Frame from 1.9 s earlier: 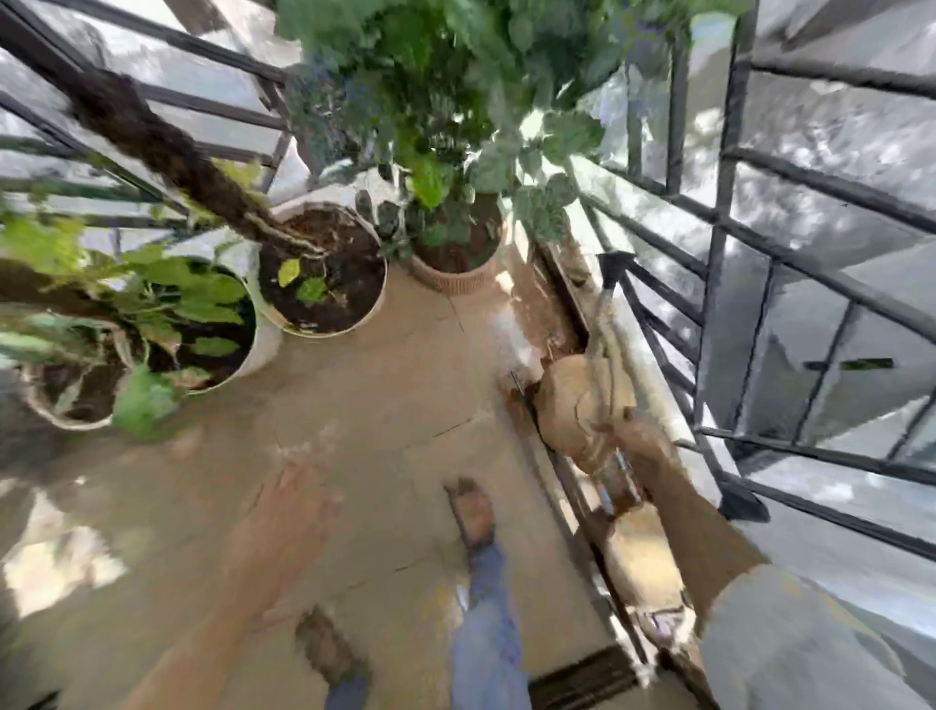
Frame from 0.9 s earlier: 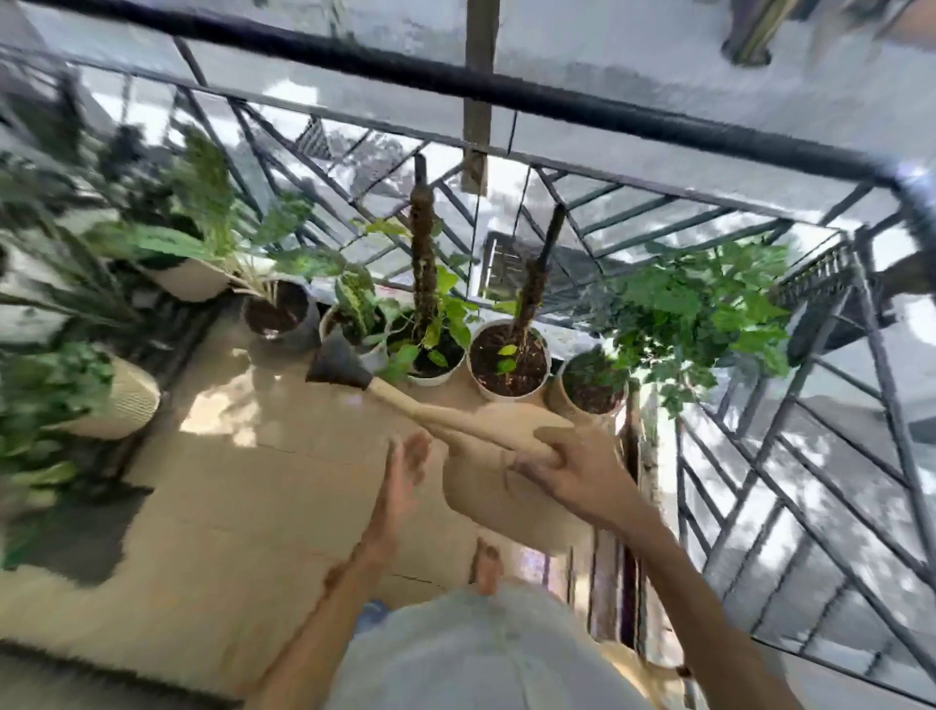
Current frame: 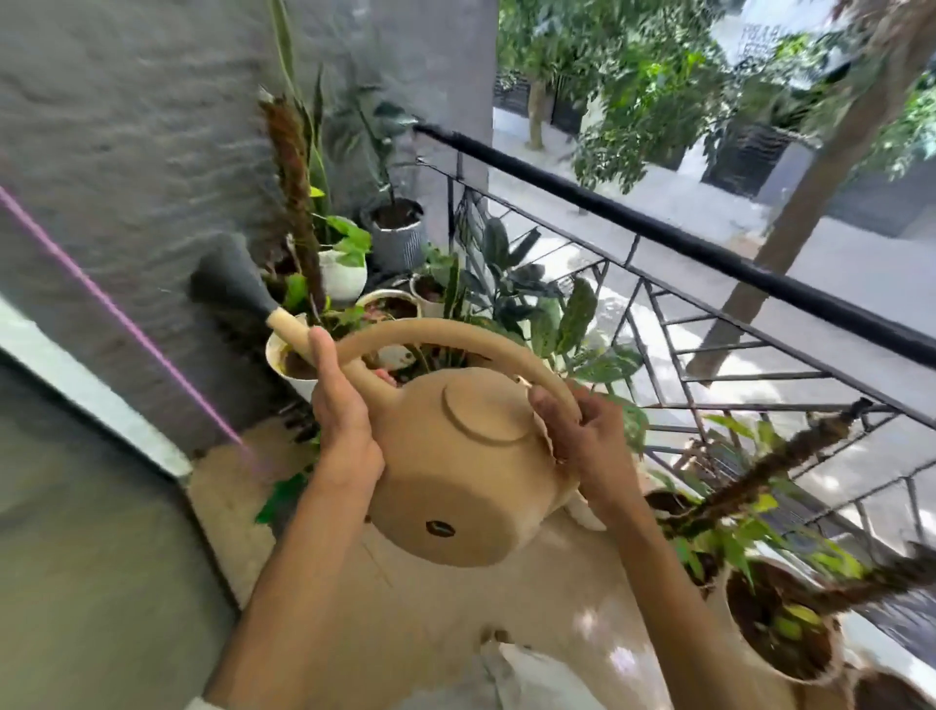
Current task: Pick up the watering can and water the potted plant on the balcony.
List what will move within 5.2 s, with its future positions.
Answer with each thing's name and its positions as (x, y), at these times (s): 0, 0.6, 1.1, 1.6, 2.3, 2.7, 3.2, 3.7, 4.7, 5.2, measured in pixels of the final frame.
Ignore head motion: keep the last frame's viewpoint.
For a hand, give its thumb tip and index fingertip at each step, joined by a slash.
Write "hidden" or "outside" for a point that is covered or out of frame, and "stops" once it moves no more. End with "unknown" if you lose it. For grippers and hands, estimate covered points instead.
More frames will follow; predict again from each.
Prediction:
tan watering can with black sprinkler head: (461, 457) (310, 287) (285, 215) (244, 198) (221, 206) (220, 195) (233, 193) (244, 177) (237, 160) (233, 105)
left hand: (313, 325)/(360, 353) (192, 223)/(242, 242) (225, 192)/(256, 203) (212, 189)/(241, 197) (197, 205)/(226, 217) (214, 181)/(241, 196) (229, 177)/(252, 192) (257, 147)/(275, 170) (245, 123)/(261, 145) (219, 40)/(245, 71)
right hand: (523, 384)/(527, 414) (304, 201)/(318, 219) (260, 129)/(267, 111) (214, 117)/(216, 101) (183, 122)/(187, 112) (193, 108)/(198, 99) (206, 103)/(212, 92) (223, 81)/(233, 69) (220, 65)/(232, 53) outside

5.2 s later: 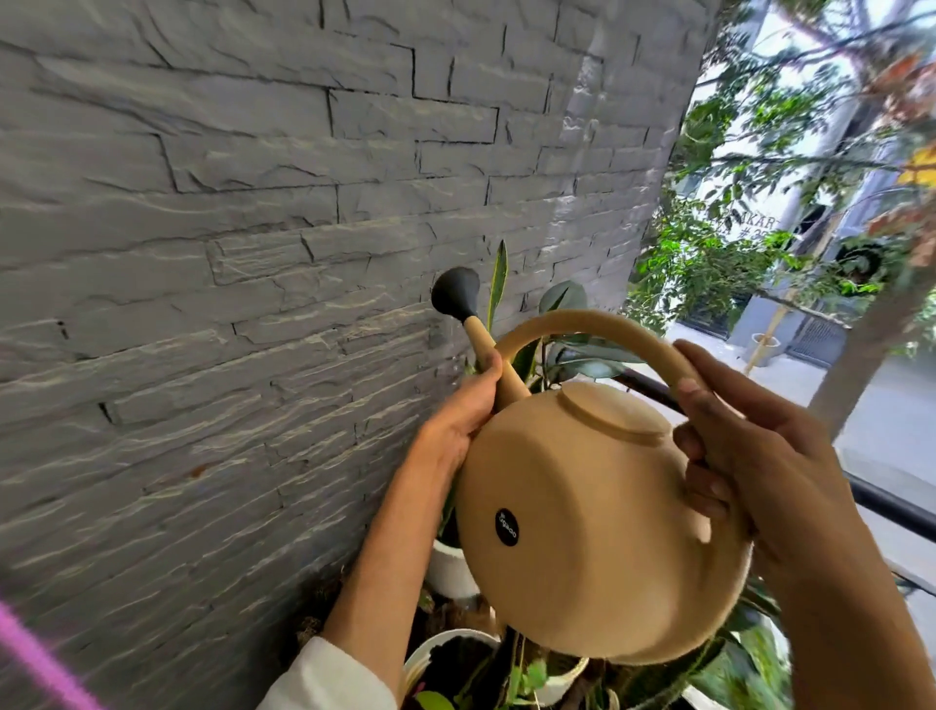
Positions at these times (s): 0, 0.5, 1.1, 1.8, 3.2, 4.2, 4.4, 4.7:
tan watering can with black sprinkler head: (588, 515) (734, 520) outside (891, 501) (738, 426) (722, 426) (724, 425) (744, 420)
left hand: (499, 350)/(503, 374) (592, 310)/(583, 322) (791, 381)/(775, 389) (734, 407)/(736, 427) (629, 394)/(648, 403) (610, 398)/(630, 410) (613, 397)/(631, 410) (630, 384)/(630, 407)
right hand: (695, 380)/(688, 339) outside outside outside (747, 342)/(735, 335) (730, 336)/(718, 332) (733, 337)/(722, 331) (764, 339)/(753, 331)

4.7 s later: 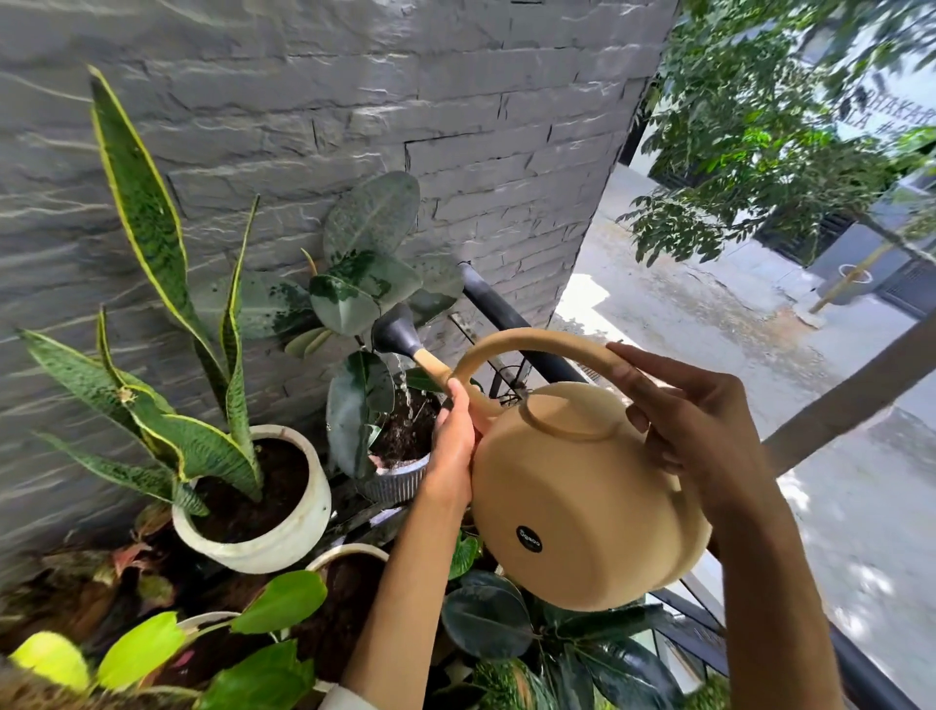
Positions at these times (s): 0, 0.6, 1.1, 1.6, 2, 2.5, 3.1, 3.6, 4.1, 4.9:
tan watering can with black sprinkler head: (581, 489) (677, 576) (683, 610) (674, 612) (671, 627) (604, 698) outside outside outside outside
left hand: (451, 376)/(469, 401) (530, 432)/(546, 446) (529, 461)/(540, 465) (519, 464)/(540, 474) (492, 491)/(510, 489) (418, 572)/(455, 562) (411, 602)/(448, 592) (356, 637)/(394, 606) outside outside
right hand: (628, 365)/(619, 343) (761, 452)/(750, 423) (755, 486)/(745, 462) (745, 490)/(734, 463) (729, 505)/(715, 474) (626, 585)/(617, 561) (628, 640)/(611, 613) (577, 651)/(562, 626) outside outside

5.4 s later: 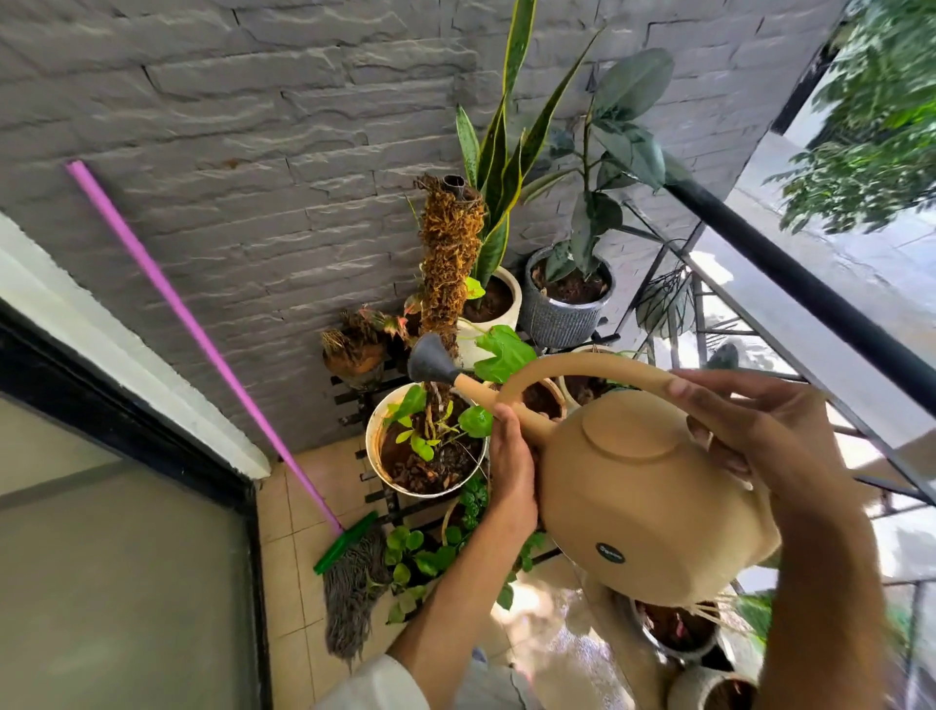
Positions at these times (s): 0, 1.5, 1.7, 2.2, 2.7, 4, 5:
tan watering can with black sprinkler head: (645, 489) (606, 684) (603, 708) (597, 704) (650, 665) (807, 556) (879, 549)
left hand: (501, 406)/(520, 408) (437, 546)/(460, 535) (436, 552)/(458, 543) (429, 553)/(449, 536) (478, 528)/(488, 514) (604, 477)/(598, 471) (686, 442)/(681, 433)
right hand: (689, 382)/(681, 370) (619, 584)/(612, 554) (623, 608)/(620, 571) (625, 616)/(624, 571) (695, 572)/(683, 538) (853, 449)/(836, 439) outside

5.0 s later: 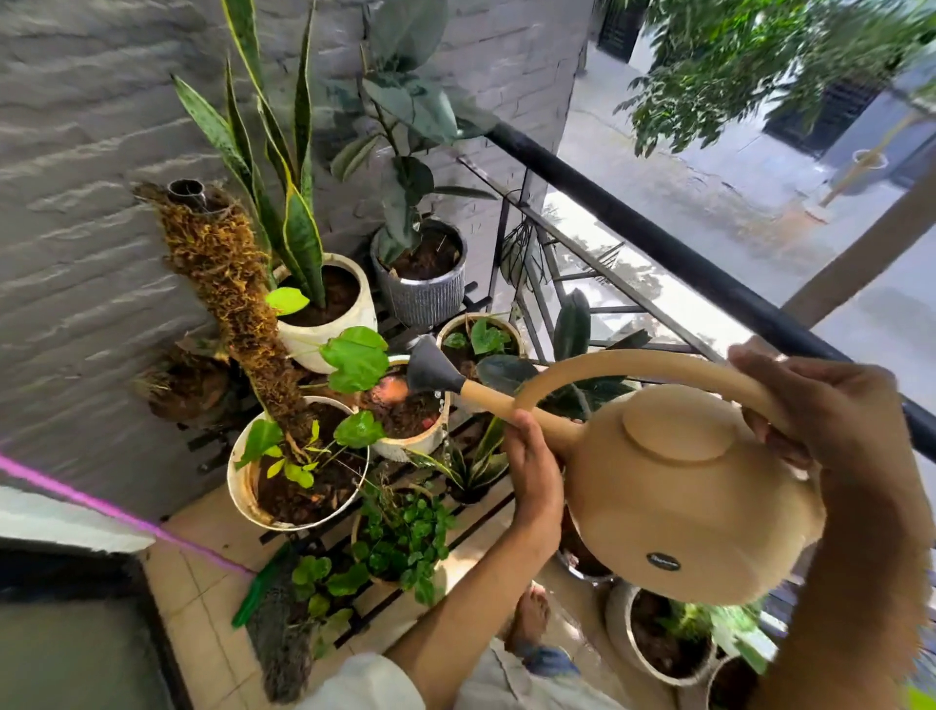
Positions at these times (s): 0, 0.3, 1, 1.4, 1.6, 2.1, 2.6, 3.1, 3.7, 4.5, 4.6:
tan watering can with black sprinkler head: (682, 486) (726, 454) (763, 417) (816, 425) (848, 436) (840, 432) (780, 404) (836, 470) outside outside outside
left hand: (518, 416)/(519, 404) (561, 401)/(557, 391) (593, 384)/(579, 379) (637, 359)/(626, 361) (670, 361)/(659, 365) (685, 345)/(670, 353) (657, 328)/(641, 341) (698, 370)/(688, 379) (806, 514)/(805, 527) (824, 559)/(826, 569) (823, 557)/(824, 566)
right hand: (745, 345)/(733, 390) (793, 314)/(779, 363) (821, 287)/(829, 345) (923, 282)/(891, 330) outside/(928, 336) outside/(935, 343) (901, 289)/(868, 326) outside outside outside outside

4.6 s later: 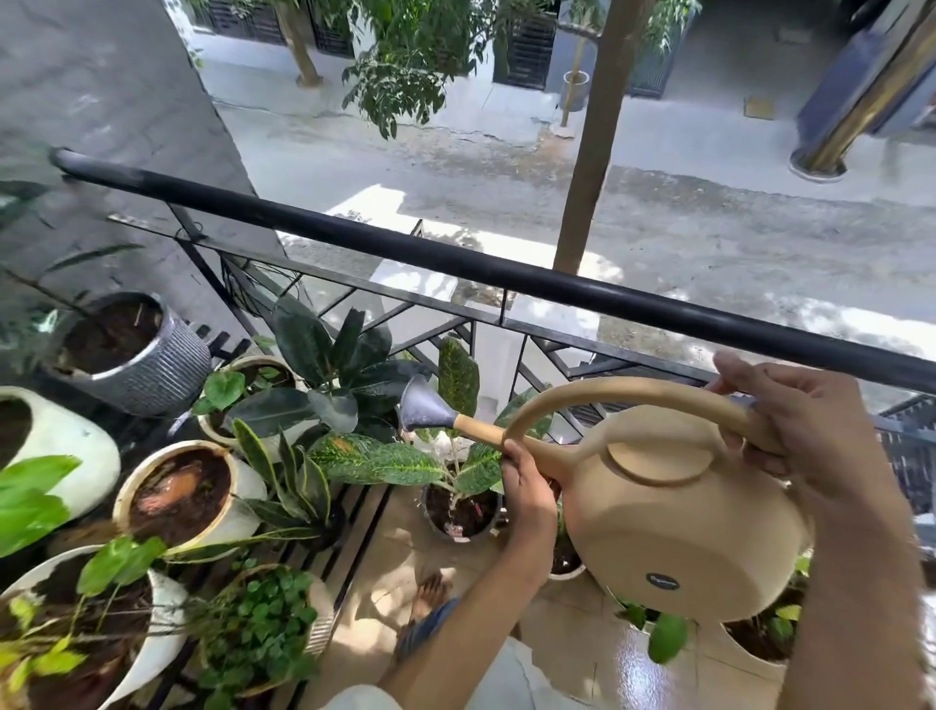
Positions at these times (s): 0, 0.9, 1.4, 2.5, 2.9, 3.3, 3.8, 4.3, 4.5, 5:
tan watering can with black sprinkler head: (676, 505) (652, 481) (645, 489) outside outside outside outside outside outside outside
left hand: (509, 438)/(523, 442) (525, 394)/(528, 401) (533, 388)/(530, 393) (790, 484)/(750, 486) (772, 506)/(745, 499) (755, 512)/(750, 509) (738, 500)/(726, 496) (806, 517)/(788, 509) (850, 519)/(851, 522) (886, 514)/(897, 521)
right hand: (730, 349)/(713, 389) (755, 338)/(734, 382) (773, 358)/(751, 401) outside outside outside outside outside outside outside

